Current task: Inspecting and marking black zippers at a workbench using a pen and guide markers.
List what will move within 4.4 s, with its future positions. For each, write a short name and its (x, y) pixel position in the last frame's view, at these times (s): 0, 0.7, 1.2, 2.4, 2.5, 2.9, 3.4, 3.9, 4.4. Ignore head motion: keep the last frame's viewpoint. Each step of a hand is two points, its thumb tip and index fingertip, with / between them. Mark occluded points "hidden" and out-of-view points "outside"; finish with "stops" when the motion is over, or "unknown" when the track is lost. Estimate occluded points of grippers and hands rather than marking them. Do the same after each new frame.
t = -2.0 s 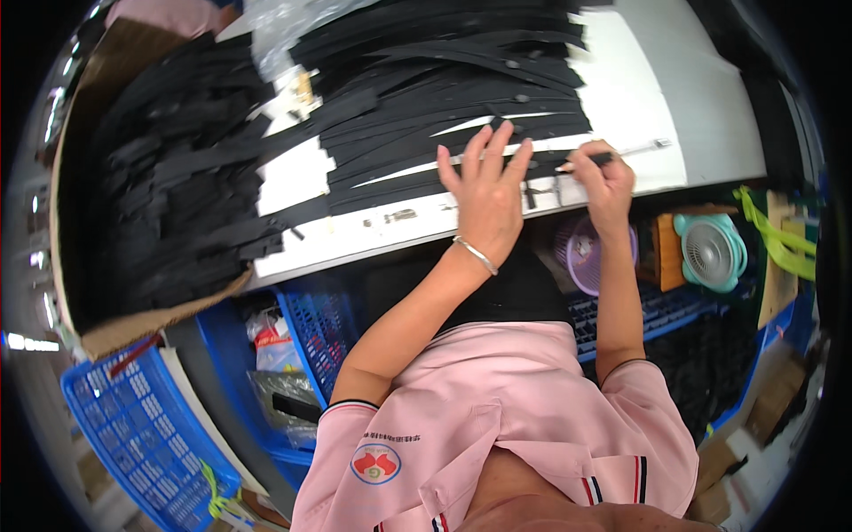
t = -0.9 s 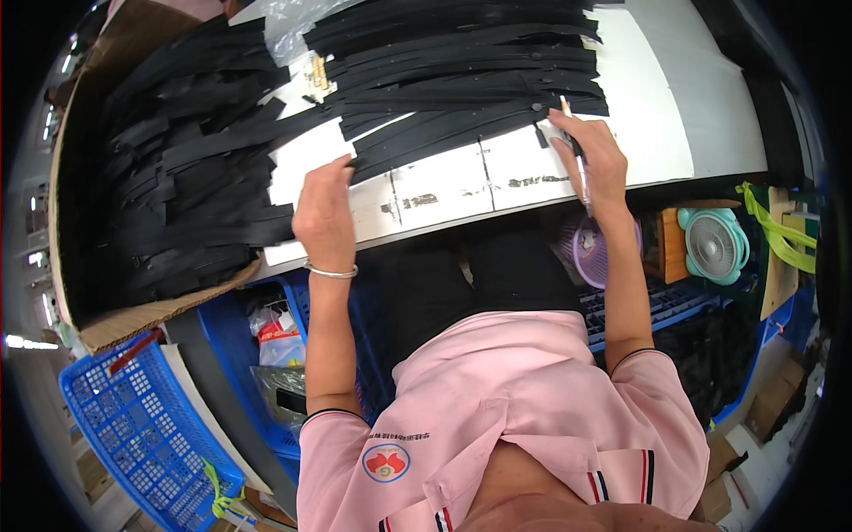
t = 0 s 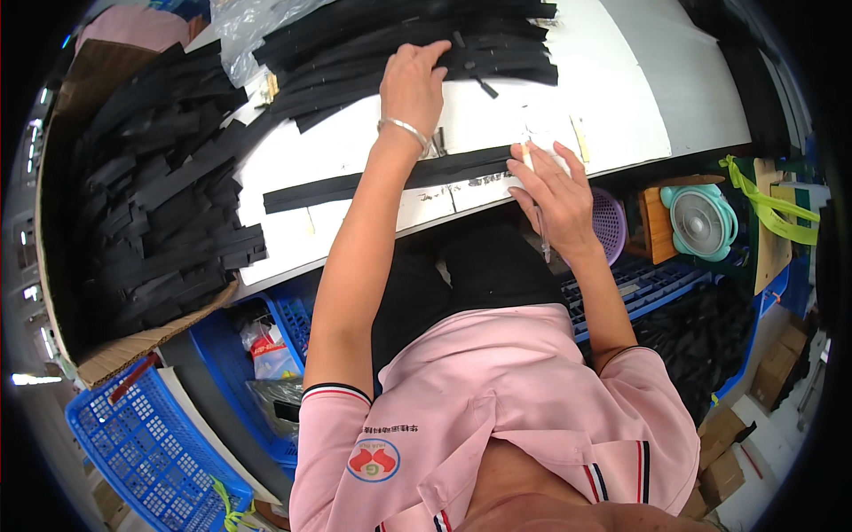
marking pen: (537, 202) (591, 174) (596, 182) (415, 163) (413, 167) (450, 160) (503, 136) (498, 140) (580, 177)
black zipper: (399, 84) (422, 93) stops
black zipper: (406, 176) (433, 161) (436, 170) (437, 170) (439, 170) (438, 170) (433, 171) (440, 170) (446, 167)
left hand: (440, 68)/(445, 44) (410, 210)/(380, 172) (392, 231)/(352, 194) (400, 229)/(355, 193) (401, 229)/(357, 192) (397, 231)/(355, 196) (457, 230)/(414, 176) (459, 220)/(434, 177) (451, 218)/(430, 176)
right hand: (515, 186)/(515, 164) (569, 166)/(572, 140) (573, 164)/(574, 136) (380, 182)/(383, 182) (378, 187)/(381, 187) (408, 172)/(414, 181) (463, 139)/(464, 143) (460, 153)/(465, 165) (531, 147)/(532, 136)

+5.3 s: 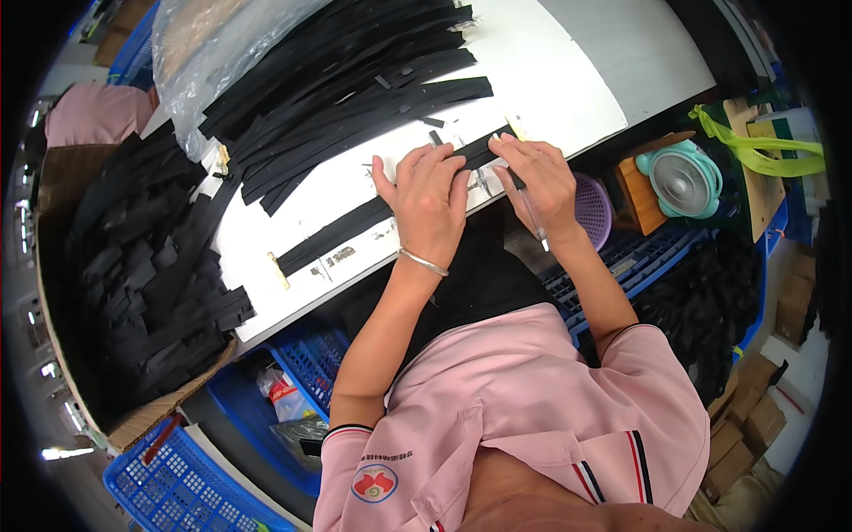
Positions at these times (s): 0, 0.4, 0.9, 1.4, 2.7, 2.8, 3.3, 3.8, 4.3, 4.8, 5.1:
marking pen: (523, 196) (520, 129) (523, 132) (529, 126) (477, 117) (474, 114) (505, 144) (530, 179) (536, 188) (498, 188) (358, 198)
black zipper: (393, 202) (389, 204) (385, 205) (388, 201) (348, 172) stops
black zipper: (190, 250) (190, 250) (190, 250) (190, 250) (192, 227) (178, 246) (370, 223) (364, 220) (347, 231) stops
left hand: (463, 176)/(461, 166) (463, 178)/(461, 169) (463, 176)/(463, 168) (467, 181)/(462, 164) (227, 186)/(216, 179) (211, 190)/(205, 183) (404, 206)/(415, 186) (382, 239)/(369, 215) (321, 267)/(283, 248) (355, 270)/(319, 247) (358, 266)/(321, 245)
right hand: (497, 165)/(496, 145) (482, 136)/(478, 139) (482, 137)/(479, 139) (492, 139)/(487, 150) (440, 121)/(447, 81) (438, 121)/(445, 81) (470, 124)/(474, 107) (506, 176)/(501, 153) (511, 168)/(503, 151) (450, 175)/(436, 160) (324, 221)/(321, 216)

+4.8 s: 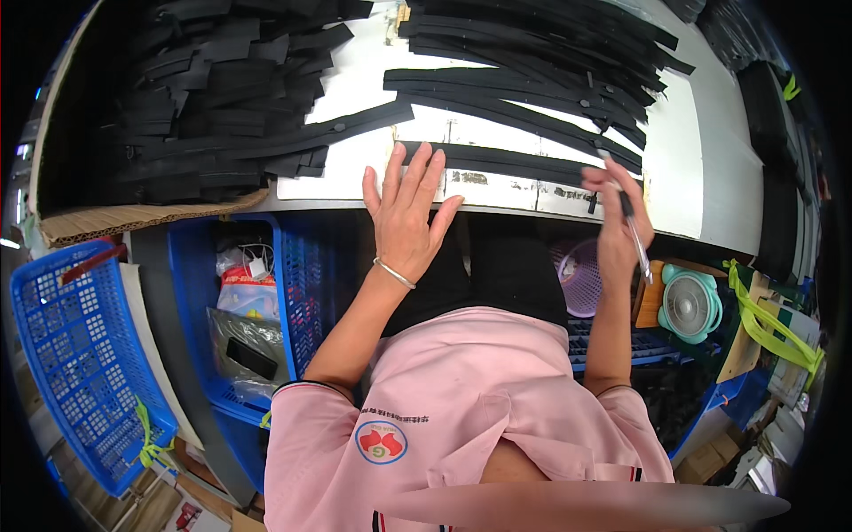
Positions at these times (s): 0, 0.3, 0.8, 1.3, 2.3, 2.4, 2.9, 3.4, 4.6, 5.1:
marking pen: (630, 219) (528, 144) (510, 145) (502, 151) (588, 163) (588, 163) (582, 163) (658, 181) (641, 177) (624, 178)
black zipper: (280, 142) (280, 142) (280, 142) (280, 142) (280, 142) (280, 142) (280, 142) (280, 142) (280, 142) (299, 147)
left hand: (453, 199)/(442, 156) (459, 198)/(444, 156) (463, 200)/(444, 154) (461, 200)/(444, 156) (506, 210)/(503, 162) (517, 207)/(523, 170) (515, 203)/(521, 172) (513, 203)/(519, 173) (592, 183)/(595, 175) (340, 144)/(346, 113)
right hand: (603, 185)/(599, 167) (482, 138)/(476, 132) (466, 145)/(469, 149) (462, 158)/(464, 161) (552, 151)/(551, 156) (552, 150)/(549, 154) (548, 163)/(544, 171) (634, 167)/(624, 174) (617, 168)/(610, 177) (590, 172)/(605, 155)

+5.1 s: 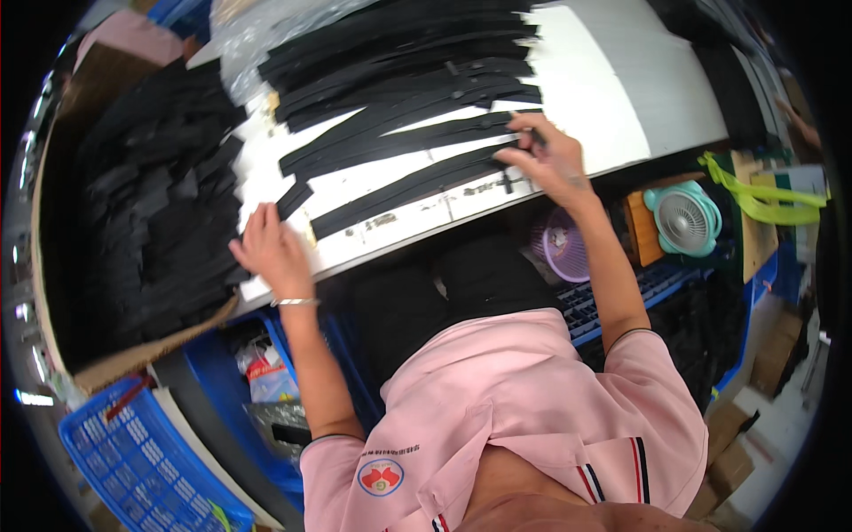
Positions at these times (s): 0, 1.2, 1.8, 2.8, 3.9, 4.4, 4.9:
marking pen: (539, 141) (529, 206) (582, 185) (407, 167) (459, 158) (494, 146) (489, 153)
black zipper: (423, 184) (421, 119) stops
black zipper: (240, 255) (427, 183) (420, 183) (378, 201) (393, 194) (399, 191) (408, 188)
left hand: (280, 232)/(272, 205) (389, 166)/(369, 139) (412, 233)/(378, 196) (399, 240)/(353, 204) (401, 241)/(353, 208) (428, 243)/(381, 196) (460, 222)/(434, 184)
right hand: (502, 154)/(511, 129) (505, 205)/(509, 175) (561, 177)/(562, 154) (368, 182)/(370, 180) (418, 163)/(414, 176) (455, 147)/(456, 158) (451, 155)/(456, 162)

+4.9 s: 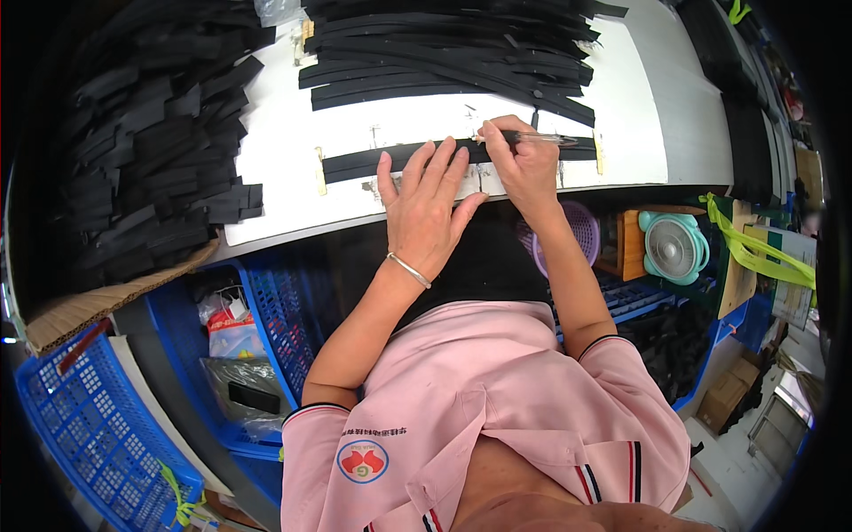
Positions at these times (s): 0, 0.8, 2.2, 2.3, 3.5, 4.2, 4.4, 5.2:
marking pen: (526, 137) (557, 140) (590, 136) (588, 139) (598, 159) outside outside outside
black zipper: (459, 152) (467, 149) (462, 151) (461, 141) (447, 62) hidden hidden hidden
pile of black zippers: (450, 44) (450, 44) (450, 44) (450, 44) (463, 15) outside outside outside
clear plastic bag: (277, 11) (277, 11) (277, 11) (277, 11) (277, 11) outside outside outside
left hand: (480, 200)/(462, 155) (466, 195)/(459, 154) (536, 153)/(541, 144) unknown
right hand: (487, 129)/(488, 138) (518, 137)/(508, 151) (563, 124)/(559, 135) (562, 125)/(558, 134) (569, 133)/(562, 127) (471, 13)/outside outside outside

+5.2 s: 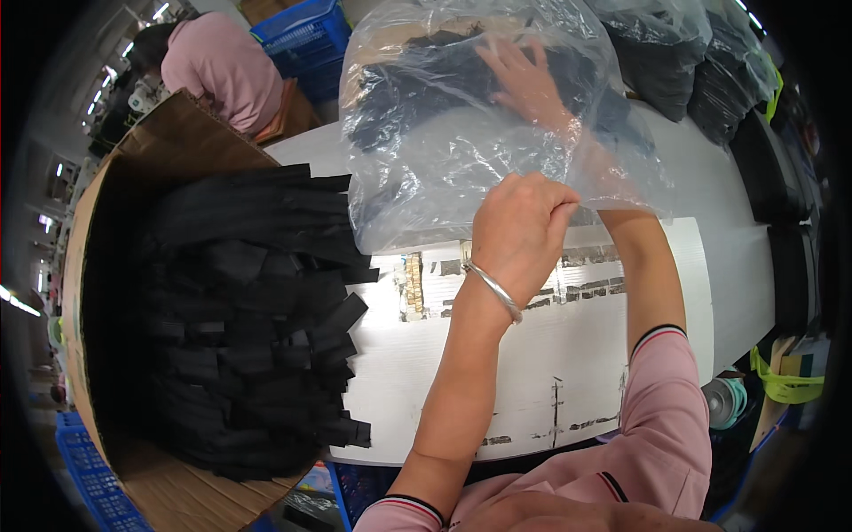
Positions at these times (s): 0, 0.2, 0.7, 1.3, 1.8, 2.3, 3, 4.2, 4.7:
marking pen: (552, 128) (550, 113) hidden hidden (629, 367) (634, 363) (630, 362) (628, 367) (620, 375)
pile of black zippers: (479, 82) (463, 89) (454, 70) (507, 131) (507, 131) hidden hidden hidden hidden
clear plastic bag: (486, 120) (471, 116) (483, 118) (529, 295) stops
left hand: (569, 203)/(570, 197) (560, 206)/(562, 200) (562, 224)/(561, 221) (637, 256)/(652, 225) outside (355, 445)/(367, 423) (353, 423)/(353, 410) (325, 402)/(329, 376) (340, 395)/(340, 373)
right hand: (500, 85)/(480, 50) (527, 125)/(514, 75) (508, 51)/(500, 27) (571, 236)/(570, 192) (611, 370)/(624, 332) (623, 353)/(634, 332) (622, 351)/(631, 328) (619, 353)/(629, 334) (610, 357)/(625, 334)

